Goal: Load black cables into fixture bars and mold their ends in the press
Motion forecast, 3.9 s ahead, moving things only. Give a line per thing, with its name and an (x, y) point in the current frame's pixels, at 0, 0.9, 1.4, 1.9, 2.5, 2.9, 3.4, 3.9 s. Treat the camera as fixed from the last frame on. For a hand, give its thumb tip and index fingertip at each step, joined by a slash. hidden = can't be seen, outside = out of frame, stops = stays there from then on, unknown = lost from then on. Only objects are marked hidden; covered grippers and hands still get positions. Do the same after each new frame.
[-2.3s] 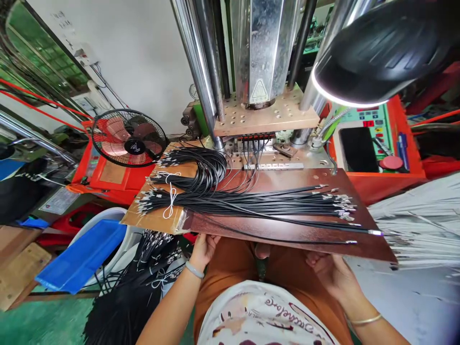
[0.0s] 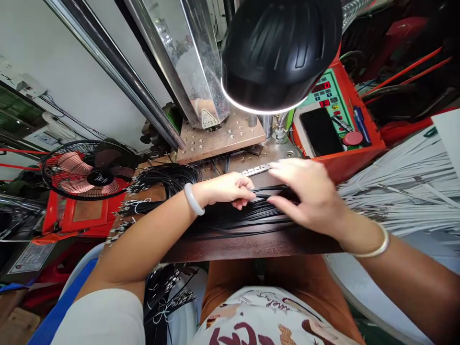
metal fixture bar: (257, 170) (240, 201) stops
handful of black cables: (241, 196) (216, 185) (210, 178) (238, 207) (252, 226) (249, 221) (248, 221) (252, 223)
left hand: (260, 199)/(251, 200) (234, 167)/(237, 168) (229, 164)/(233, 162) (238, 189)/(246, 192) (250, 203)/(254, 206) (236, 196)/(242, 197) (236, 197)/(245, 199) (243, 204)/(249, 205)
right hand: (275, 189)/(272, 173) (252, 191)/(252, 187) (245, 181)/(247, 177) (268, 188)/(261, 188) (263, 199)/(259, 202) (271, 193)/(264, 193) (262, 197)/(257, 203) (274, 195)/(267, 194)

